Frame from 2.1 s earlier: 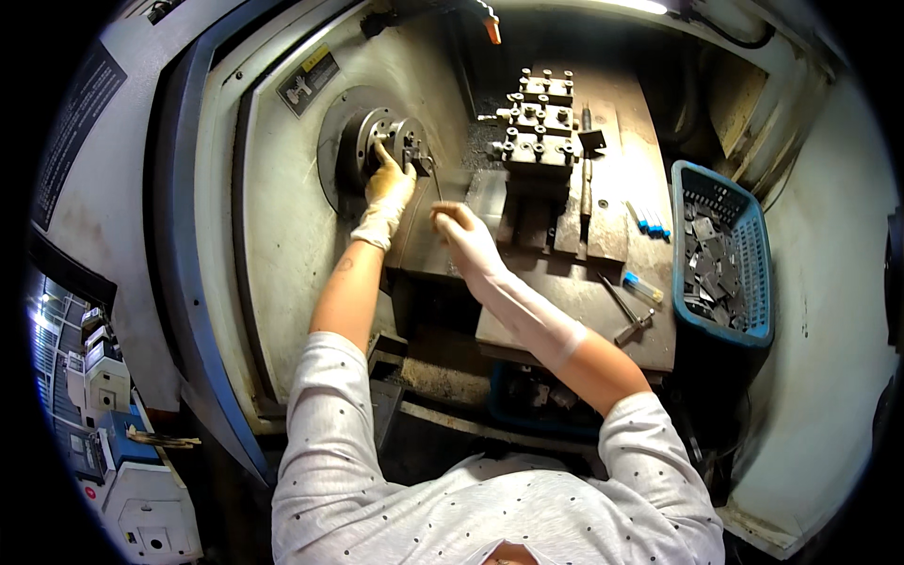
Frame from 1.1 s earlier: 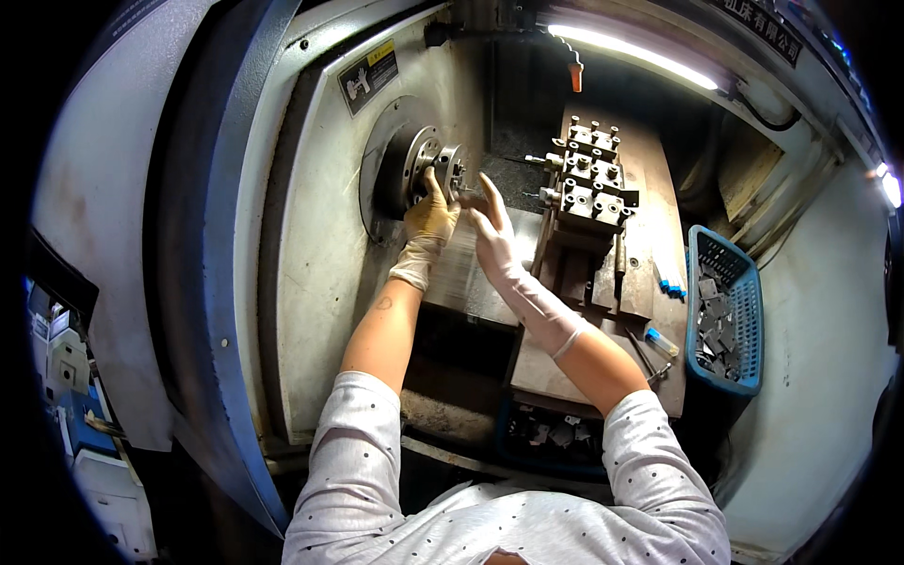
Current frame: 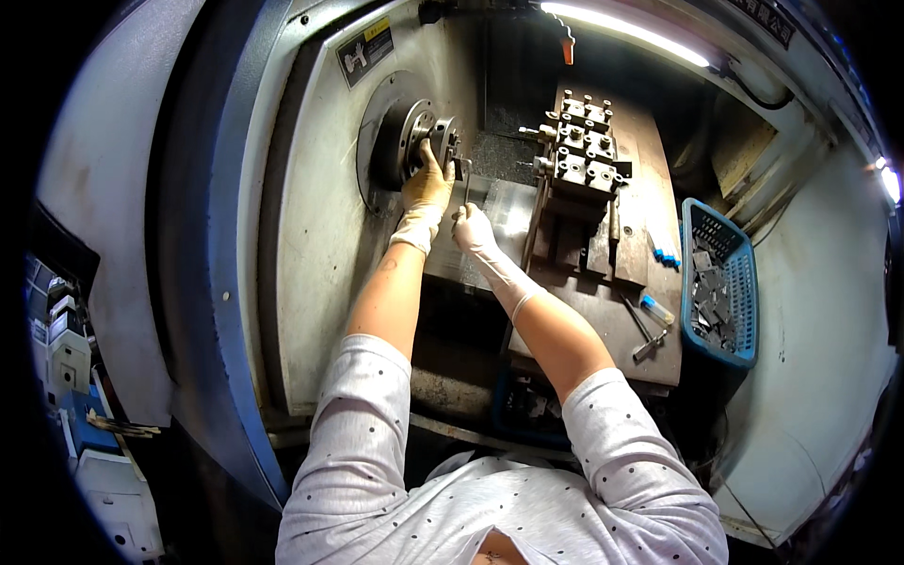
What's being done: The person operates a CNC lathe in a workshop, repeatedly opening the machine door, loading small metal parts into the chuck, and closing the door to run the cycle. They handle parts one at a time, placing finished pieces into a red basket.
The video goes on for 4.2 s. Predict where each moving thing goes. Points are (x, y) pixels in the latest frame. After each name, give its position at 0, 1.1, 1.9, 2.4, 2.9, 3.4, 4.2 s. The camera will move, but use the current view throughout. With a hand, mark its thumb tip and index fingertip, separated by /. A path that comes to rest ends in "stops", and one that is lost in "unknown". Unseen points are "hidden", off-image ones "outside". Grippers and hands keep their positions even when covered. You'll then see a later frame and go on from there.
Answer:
L-shaped hex key: (468, 188) (468, 191) (450, 164) (456, 196) (463, 229) (469, 262) hidden
round steel chuck fixture: (441, 141) (449, 139) (424, 133) (444, 129) (423, 137) (440, 142) (409, 223)
left hand: (450, 165)/(421, 139) (449, 150)/(444, 128) (453, 126)/(449, 113) (469, 116)/(467, 116) (456, 123)/(453, 120) (454, 132)/(445, 114) (156, 320)/(90, 317)
right hand: (459, 205)/(459, 213) (467, 200)/(467, 208) (429, 165)/(442, 168) (467, 69)/(462, 90) (437, 125)/(447, 137) (495, 276)/(507, 264) (532, 431)/(524, 421)

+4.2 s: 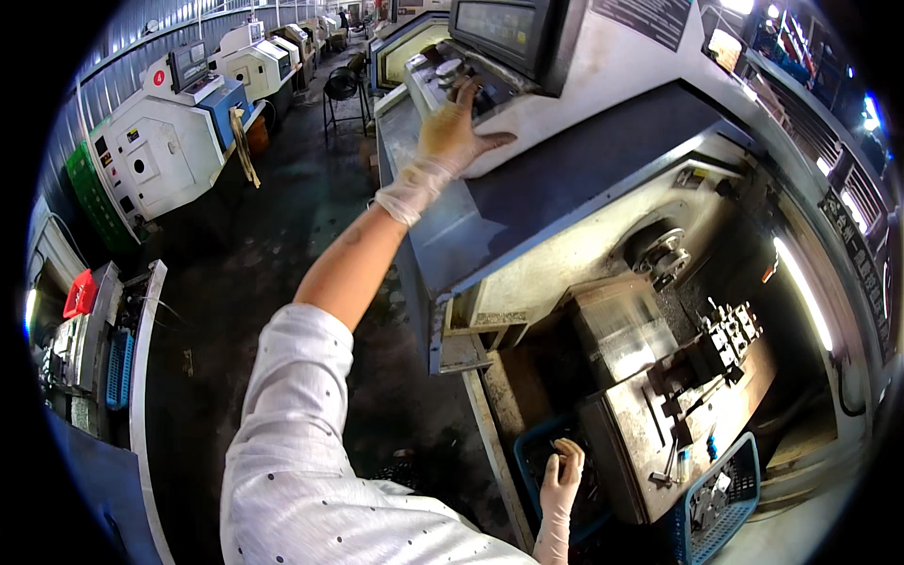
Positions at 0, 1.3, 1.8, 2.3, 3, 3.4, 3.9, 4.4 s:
teal air blow gun with hose: hidden hidden hidden hidden (150, 311) (102, 282) (60, 405) hidden
right hand: (554, 454)/(557, 443) (67, 403)/(67, 405) unknown

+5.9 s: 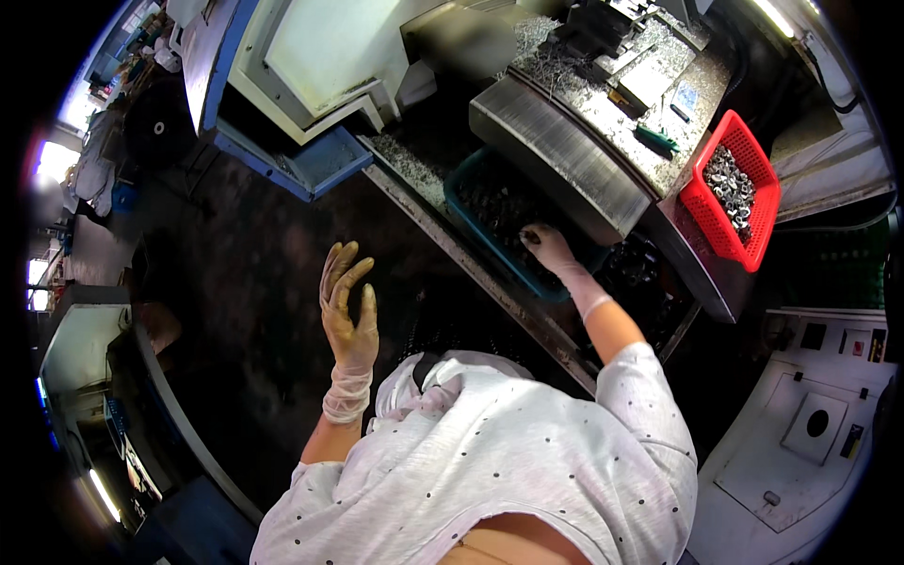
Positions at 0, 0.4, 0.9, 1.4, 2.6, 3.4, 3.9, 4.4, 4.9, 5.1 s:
small metal part: (531, 237) (471, 177) outside outside outside hidden hidden hidden hidden hidden
left hand: (369, 285)/(373, 261) (343, 173)/(345, 150) (215, 160)/(198, 138) (196, 157)/(179, 134) outside (556, 289)/(580, 193) outside outside outside outside
right hand: (525, 239)/(521, 234) (468, 181)/(466, 173) outside outside outside (571, 476)/(572, 461) outside outside outside outside

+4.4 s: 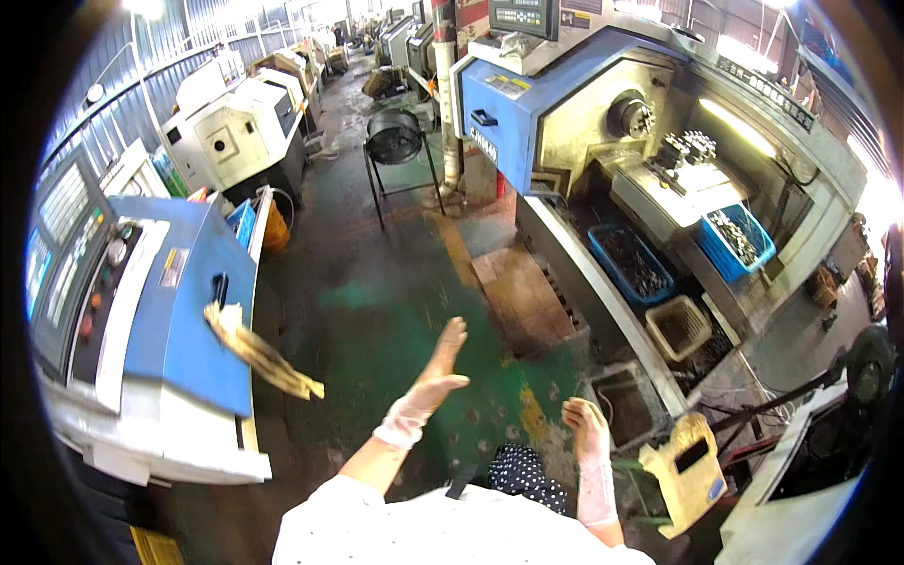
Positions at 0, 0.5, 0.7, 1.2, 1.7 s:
left hand: (468, 383)/(457, 323) (426, 188)/(427, 186) (481, 161)/(458, 138) (541, 139)/(540, 124) (524, 134)/(519, 118)
right hand: (585, 405)/(574, 401) (527, 196)/(540, 193) (536, 147)/(549, 138) (636, 138)/(642, 132) (639, 114)/(646, 117)

